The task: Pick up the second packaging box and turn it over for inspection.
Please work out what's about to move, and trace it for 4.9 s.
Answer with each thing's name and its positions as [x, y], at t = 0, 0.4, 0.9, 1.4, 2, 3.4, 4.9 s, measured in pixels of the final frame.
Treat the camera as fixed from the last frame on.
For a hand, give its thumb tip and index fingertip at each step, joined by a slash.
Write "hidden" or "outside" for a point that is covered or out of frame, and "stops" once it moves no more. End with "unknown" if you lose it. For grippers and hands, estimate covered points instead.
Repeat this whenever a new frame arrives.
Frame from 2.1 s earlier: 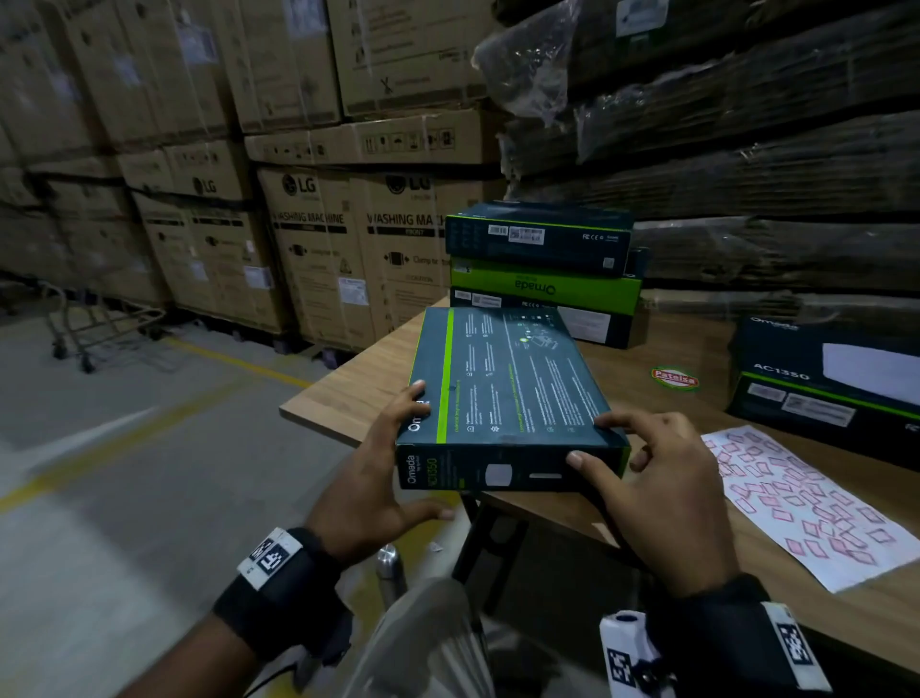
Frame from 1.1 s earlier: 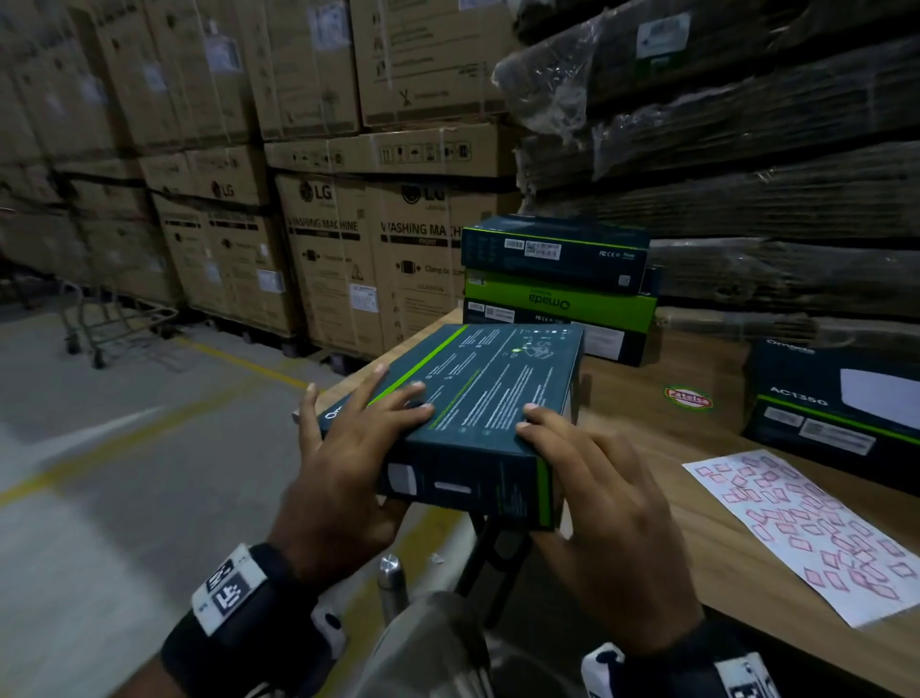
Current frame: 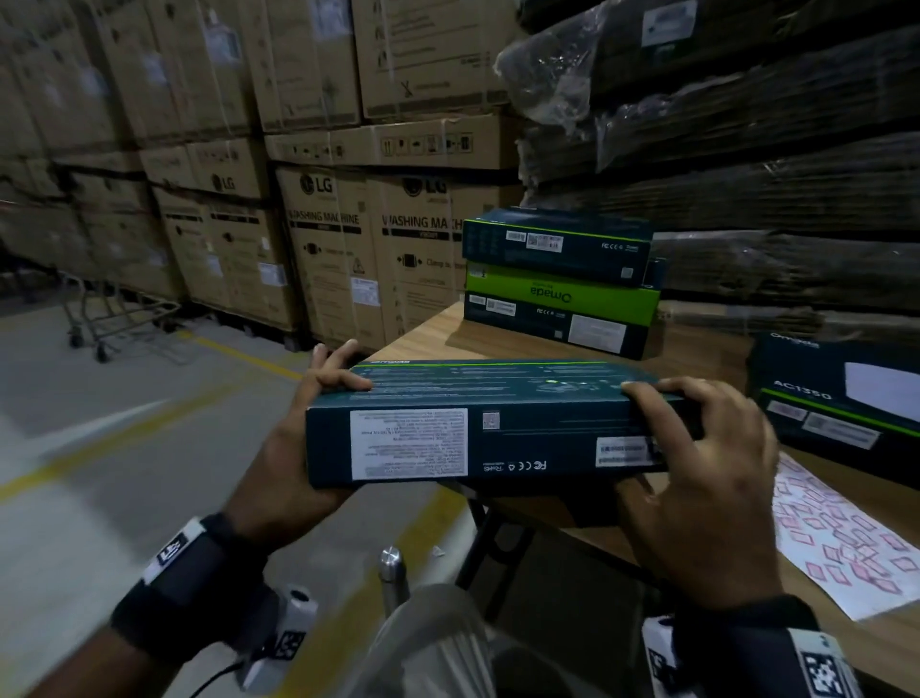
dark teal and green Omada box: [500, 420] [478, 407] [466, 406] [486, 403] [500, 404] [514, 400] [519, 408]
left hand: [397, 473]/[369, 390] [419, 447]/[396, 366] [423, 444]/[430, 367] [448, 460]/[458, 368] [447, 484]/[454, 411] [496, 460]/[497, 437] [421, 445]/[445, 420]
right hand: [629, 473]/[640, 388] [572, 480]/[599, 393] [540, 482]/[590, 393] [568, 488]/[581, 398] [521, 490]/[552, 404] [532, 464]/[534, 461] [607, 472]/[607, 452]

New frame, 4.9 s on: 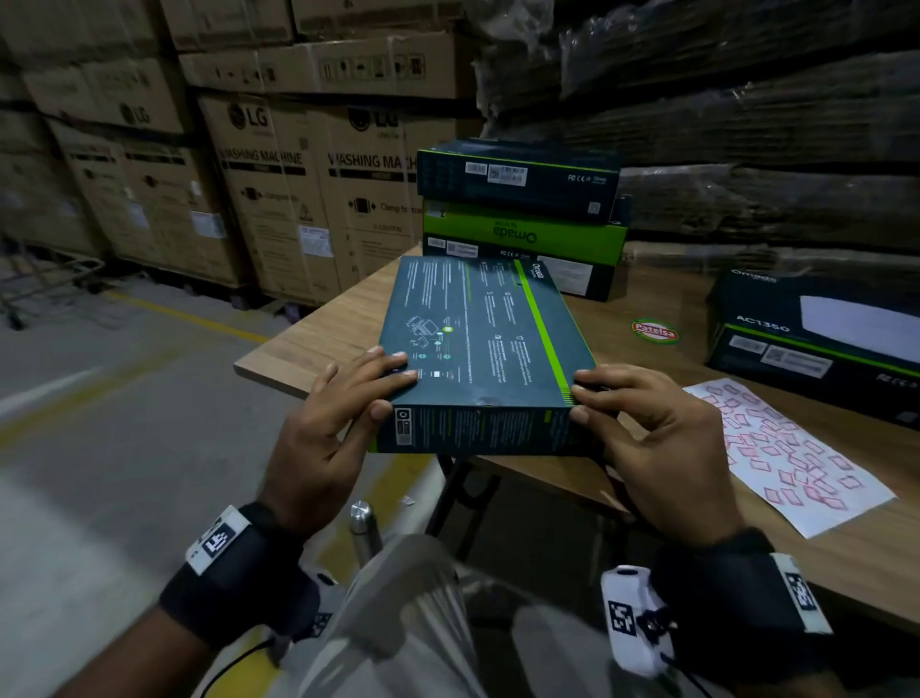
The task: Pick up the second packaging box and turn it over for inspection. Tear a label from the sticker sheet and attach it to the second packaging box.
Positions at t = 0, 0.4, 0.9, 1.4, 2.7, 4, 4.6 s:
white sheet of red stickers: [783, 455] [783, 455] [783, 455] [792, 462] [766, 446] [752, 444] [747, 443]
left hand: [379, 398]/[405, 370] [388, 397]/[412, 368] [409, 398]/[428, 367] stops
right hand: [578, 415]/[577, 394] [599, 410]/[596, 401] [785, 411]/[765, 403] [843, 479]/[788, 459] [782, 507]/[759, 504] [780, 496]/[788, 506] [789, 499]/[794, 511]

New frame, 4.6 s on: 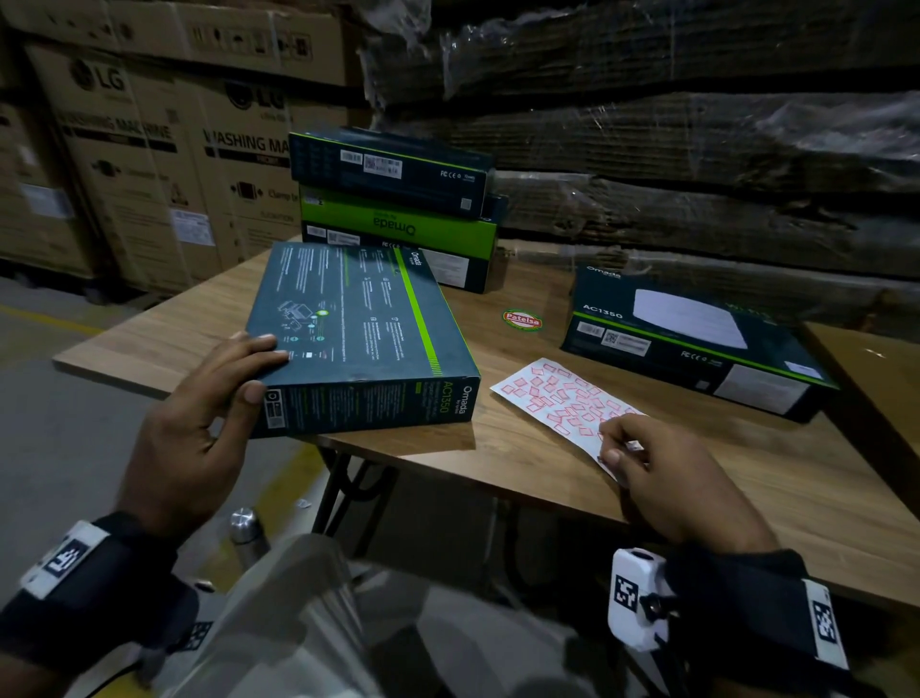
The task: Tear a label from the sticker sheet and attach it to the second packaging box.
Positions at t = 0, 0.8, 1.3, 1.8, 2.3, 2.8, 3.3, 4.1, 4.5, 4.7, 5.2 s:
dark teal and green Omada box: [359, 335] [359, 336] [358, 334] [354, 331] [344, 325] stops
small red and white label: hidden hidden [610, 422] [494, 374] hidden hidden hidden [355, 379] stops
right hand: [608, 455]/[608, 464] [613, 455]/[607, 462] [615, 429]/[609, 420] [495, 379]/[498, 385] [368, 382]/[376, 384] [356, 382]/[364, 382] [358, 383]/[365, 380] [362, 390]/[369, 378] [360, 390]/[368, 376] [361, 395]/[369, 368] [359, 390]/[370, 363]

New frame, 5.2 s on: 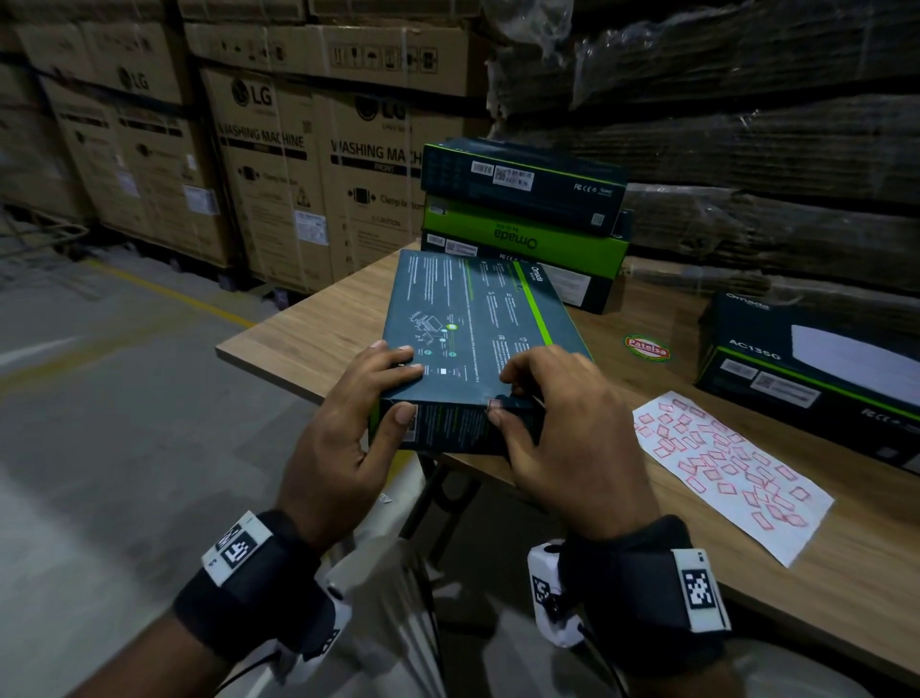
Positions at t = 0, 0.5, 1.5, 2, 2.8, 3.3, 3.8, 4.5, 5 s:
right hand: [493, 415]/[508, 388] [493, 405]/[510, 388] [498, 386]/[516, 377] [502, 378]/[516, 370] [491, 401]/[515, 388] [493, 407]/[503, 389] [496, 416]/[506, 387] [502, 417]/[509, 389] [489, 415]/[500, 394]

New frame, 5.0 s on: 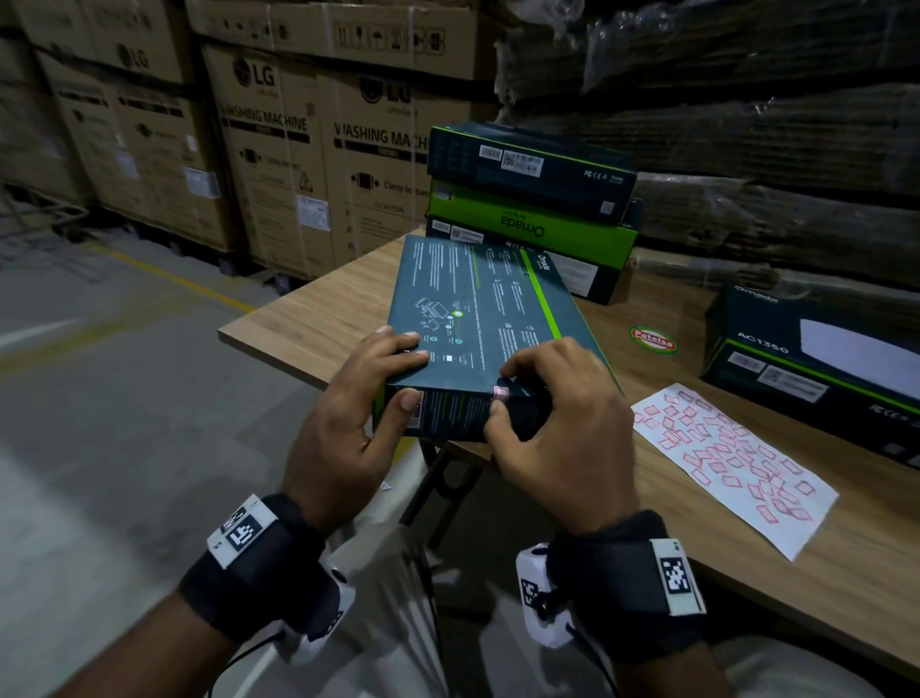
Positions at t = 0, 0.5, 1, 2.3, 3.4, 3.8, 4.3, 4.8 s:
left hand: [409, 390]/[419, 354] [410, 388]/[418, 353] [409, 391]/[420, 354] [436, 389]/[452, 355] [433, 388]/[431, 352] [530, 392]/[512, 372] [506, 389]/[504, 377] [461, 401]/[493, 330]
right hand: [496, 403]/[508, 381] [503, 386]/[512, 370] [510, 370]/[515, 354] [567, 402]/[558, 386] [617, 400]/[618, 402] [616, 396]/[621, 407] [611, 399]/[616, 412] [613, 399]/[616, 412]

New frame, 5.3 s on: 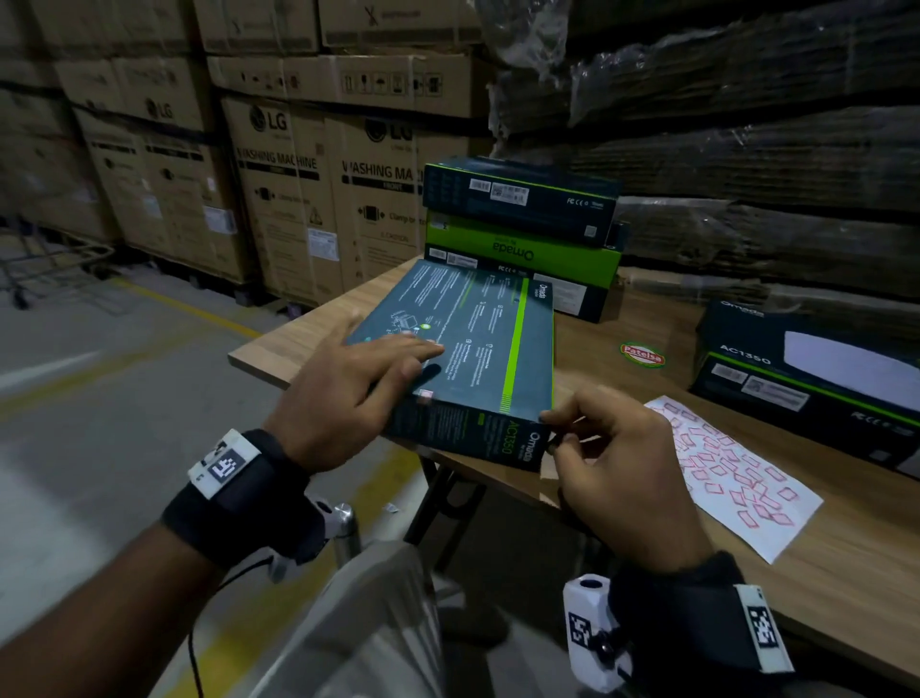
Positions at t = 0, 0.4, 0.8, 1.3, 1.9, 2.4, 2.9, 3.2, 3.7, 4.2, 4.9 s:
dark teal and green Omada box: [460, 360] [437, 355] [430, 351] [433, 369] [421, 361] [407, 350] [423, 350] [458, 358] [491, 363] [503, 368] [502, 369]
white sheet of red stickers: [730, 474] [730, 474] [730, 474] [730, 474] [730, 474] [730, 474] [730, 474] [730, 474] [730, 474] [714, 445] [710, 428]
left hand: [417, 361]/[436, 338] [358, 347]/[341, 309] [328, 340]/[348, 284] [299, 315]/[297, 272] [296, 387]/[337, 347] [377, 385]/[396, 342] [454, 426]/[415, 346] [404, 417]/[405, 371] [414, 408]/[420, 349] [427, 410]/[440, 368] [431, 410]/[440, 365]
right hand: [570, 443]/[550, 435] [528, 472]/[469, 418] [547, 426]/[529, 384] [538, 436]/[564, 355] [532, 442]/[556, 359] [472, 474]/[473, 393] [552, 453]/[490, 398] [630, 436]/[594, 396] [665, 473]/[649, 428] [731, 501]/[704, 468] [665, 458]/[663, 455]

